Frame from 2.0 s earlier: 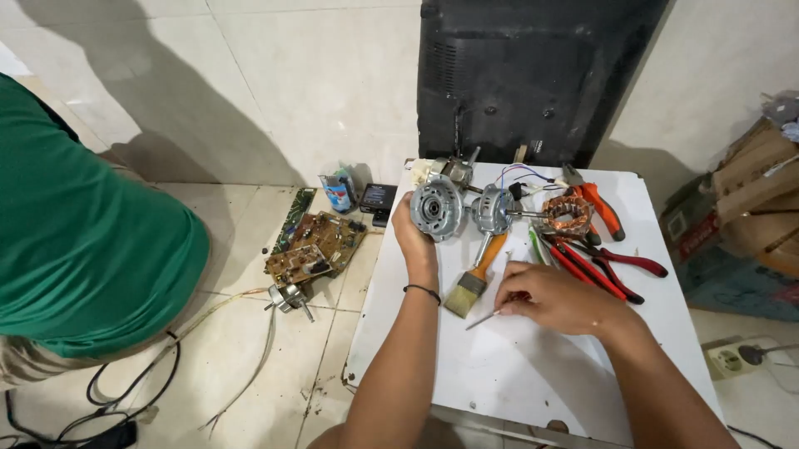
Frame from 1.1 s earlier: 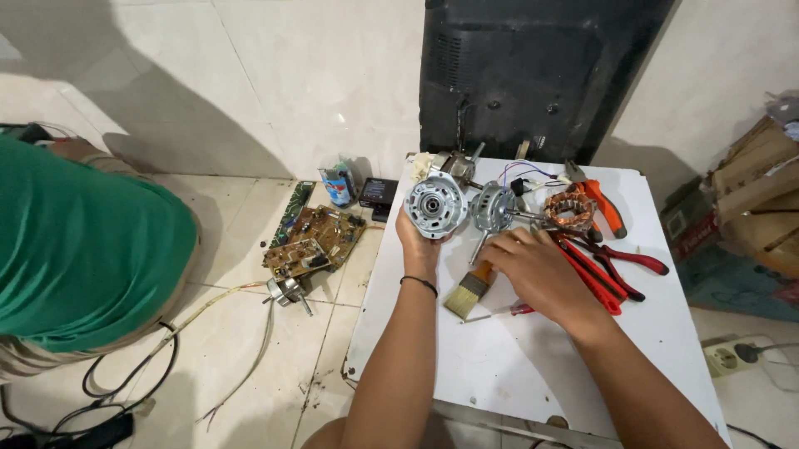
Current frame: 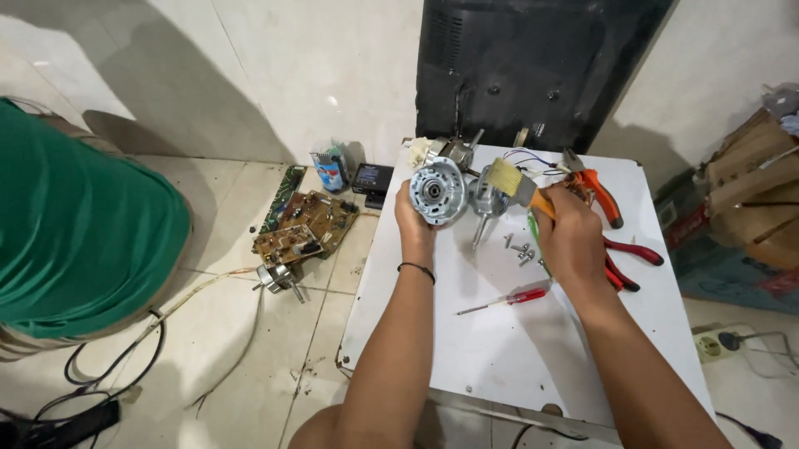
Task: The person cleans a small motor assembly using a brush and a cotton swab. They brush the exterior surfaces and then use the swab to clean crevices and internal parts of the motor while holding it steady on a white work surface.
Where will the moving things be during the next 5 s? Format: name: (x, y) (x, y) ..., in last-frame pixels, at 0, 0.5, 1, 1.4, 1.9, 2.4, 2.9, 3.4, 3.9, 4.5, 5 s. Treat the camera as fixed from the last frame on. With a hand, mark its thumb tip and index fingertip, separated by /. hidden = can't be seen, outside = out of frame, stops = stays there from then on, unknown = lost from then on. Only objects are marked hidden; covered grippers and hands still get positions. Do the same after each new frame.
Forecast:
silver motor end housing with black gearbox: (437, 191) (441, 199) (446, 200) (445, 201) (448, 200) (444, 203) (471, 181) (475, 203) (464, 204) (470, 209) (472, 215)
orange-handled paintbrush: (531, 196) (495, 204) (487, 227) (489, 233) (488, 237) (494, 228) (599, 161) (598, 182) (568, 188) (522, 215) (531, 223)
left hand: (418, 182)/(423, 189) (423, 174)/(434, 181) (427, 173)/(439, 182) (424, 174)/(438, 182) (433, 174)/(446, 180) (429, 169)/(443, 173) (447, 156)/(449, 170) (443, 183)/(458, 193) (439, 184)/(454, 188) (450, 183)/(462, 183) (454, 184)/(473, 189)
right hand: (538, 208)/(543, 194) (536, 221)/(523, 204) (516, 230)/(499, 224) (519, 236)/(501, 229) (516, 236)/(496, 229) (525, 233)/(509, 225) (617, 179)/(622, 171) (626, 151)/(612, 160) (600, 178)/(584, 176) (510, 225)/(504, 218) (524, 232)/(516, 227)

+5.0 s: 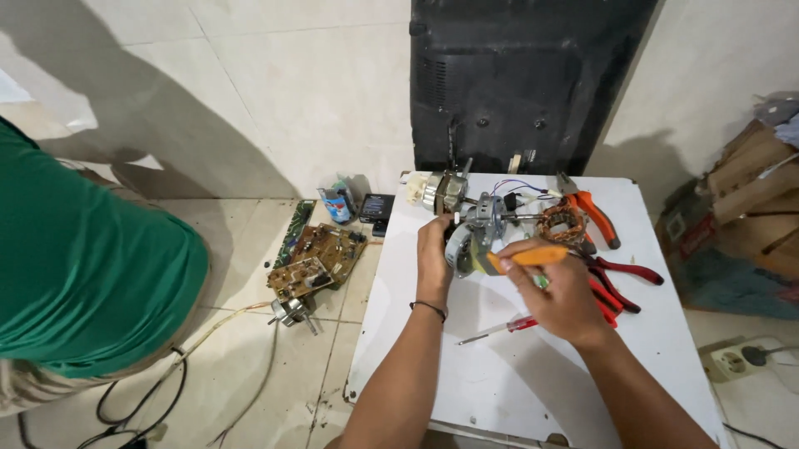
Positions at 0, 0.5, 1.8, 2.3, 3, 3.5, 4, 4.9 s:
orange-handled paintbrush: (512, 258) (514, 258) (526, 247) (537, 239) (529, 248) (533, 241) (529, 244) (557, 227)
right hand: (507, 266)/(500, 261) (505, 259)/(498, 253) (527, 250)/(520, 244) (533, 242)/(526, 237) (517, 252)/(511, 246) (525, 246)/(519, 238) (526, 249)/(514, 240) (570, 226)/(558, 218)

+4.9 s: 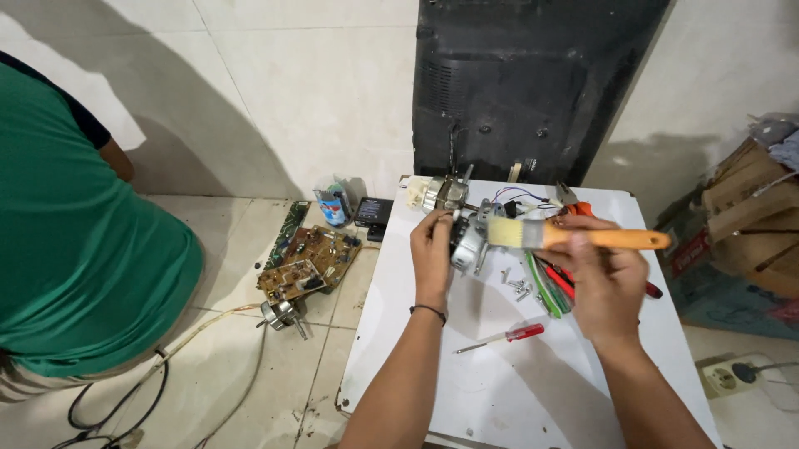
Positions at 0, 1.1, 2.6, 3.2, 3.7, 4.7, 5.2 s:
silver motor end housing with black gearbox: (467, 243) (469, 244) (477, 260) (481, 263) (475, 246) (467, 231) (472, 246)
orange-handled paintbrush: (559, 234) (556, 240) (555, 251) (579, 244) (578, 252) (579, 225) (535, 260)
left hand: (458, 221)/(464, 218) (477, 229)/(476, 216) (485, 239)/(489, 231) (476, 234)/(489, 232) (454, 217)/(468, 212) (436, 203)/(457, 203) (457, 209)/(474, 214)
right hand: (573, 234)/(560, 226) (575, 231)/(565, 227) (565, 231)/(557, 236) (603, 223)/(600, 230) (602, 222)/(586, 235) (612, 217)/(595, 210) (554, 245)/(545, 240)

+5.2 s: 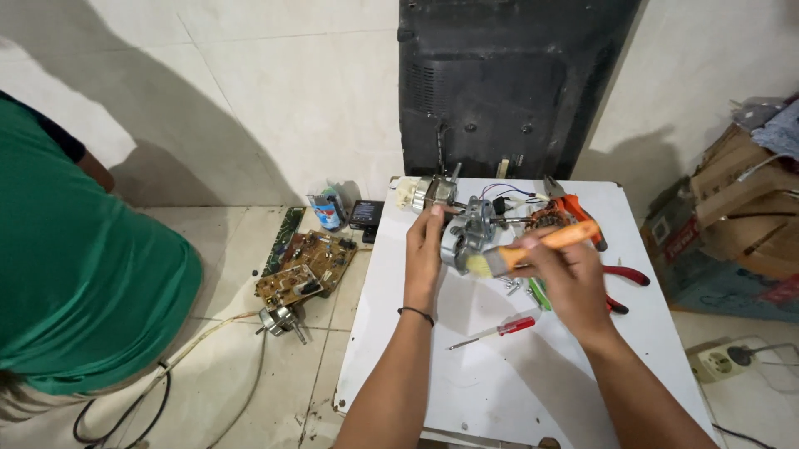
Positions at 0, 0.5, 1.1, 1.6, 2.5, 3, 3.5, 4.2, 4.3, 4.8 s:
silver motor end housing with black gearbox: (459, 243) (460, 243) (470, 244) (487, 221) (459, 219) (467, 221) (458, 224) (461, 238) (462, 239) (468, 247)
orange-handled paintbrush: (519, 253) (523, 247) (533, 274) (533, 267) (562, 219) (555, 226) (554, 230) (546, 247) (558, 233) (553, 226)
left hand: (442, 207)/(460, 211) (441, 211)/(458, 211) (469, 227)/(468, 218) (478, 230)/(467, 198) (465, 221)/(446, 205) (476, 229)/(448, 204) (454, 225)/(444, 208) (459, 232)/(453, 218) (458, 233)/(455, 222) (462, 236)/(467, 226)
right hand: (536, 238)/(528, 233) (542, 227)/(526, 234) (518, 232)/(511, 261) (501, 244)/(495, 251) (595, 210)/(562, 208) (566, 220)/(539, 235) (570, 199)/(543, 223) (563, 217)/(542, 241) (583, 211)/(556, 224) (583, 210)/(553, 216)

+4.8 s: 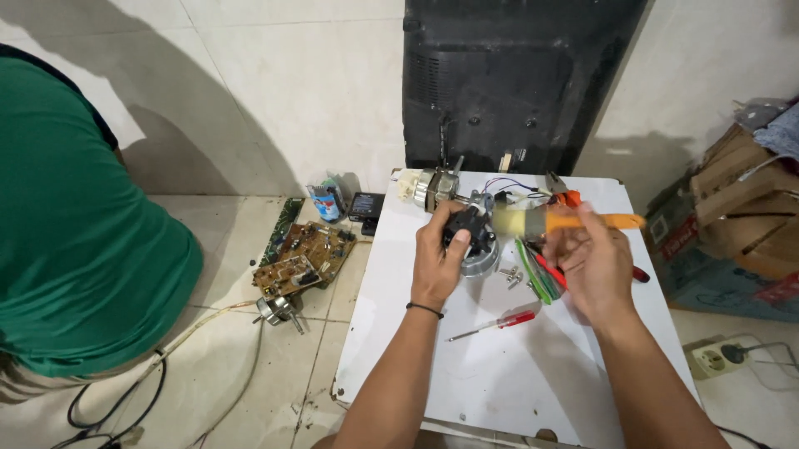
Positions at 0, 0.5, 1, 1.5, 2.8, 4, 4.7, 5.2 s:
silver motor end housing with black gearbox: (472, 239) (480, 244) (483, 241) (483, 242) (475, 243) (475, 243) (473, 240) (436, 219)
orange-handled paintbrush: (557, 221) (565, 249) (578, 231) (573, 217) (552, 241) (555, 237) (551, 242) (468, 272)
left hand: (467, 228)/(471, 219) (475, 230)/(485, 220) (479, 227)/(486, 218) (475, 227)/(480, 224) (467, 228)/(469, 227) (470, 224)/(472, 224) (463, 219)/(470, 213) (407, 198)/(411, 192)
right hand: (587, 205)/(557, 211) (572, 215)/(567, 230) (584, 207)/(565, 223) (581, 202)/(556, 217) (593, 211)/(587, 224) (581, 207)/(556, 224) (577, 211)/(556, 216) (488, 259)/(481, 264)

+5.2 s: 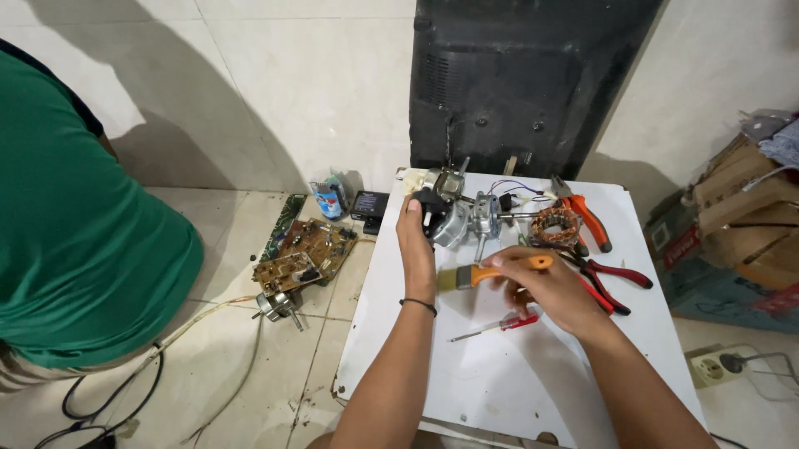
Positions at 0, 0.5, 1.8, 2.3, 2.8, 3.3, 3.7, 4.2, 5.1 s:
silver motor end housing with black gearbox: (442, 220) (436, 215) (496, 233) (498, 231) (450, 225) (458, 229) (458, 230) (466, 231) (468, 237)
small red-handled screwdriver: (497, 327) (497, 327) (537, 254) (536, 261) (478, 254) (469, 265) (468, 266) (471, 271) (471, 274)
left hand: (414, 197)/(418, 191) (409, 201)/(424, 203) (511, 241)/(497, 206) (483, 219)/(499, 191) (423, 201)/(448, 182) (433, 204)/(461, 188) (434, 205)/(464, 190) (453, 210)/(473, 192) (454, 210)/(481, 197)
right hand: (494, 261)/(486, 266) (537, 246)/(554, 239) (495, 253)/(514, 216) (497, 246)/(517, 217) (495, 271)/(473, 260) (486, 277)/(466, 275) (484, 277)/(465, 275) (487, 278)/(465, 279) (476, 278)/(466, 294)

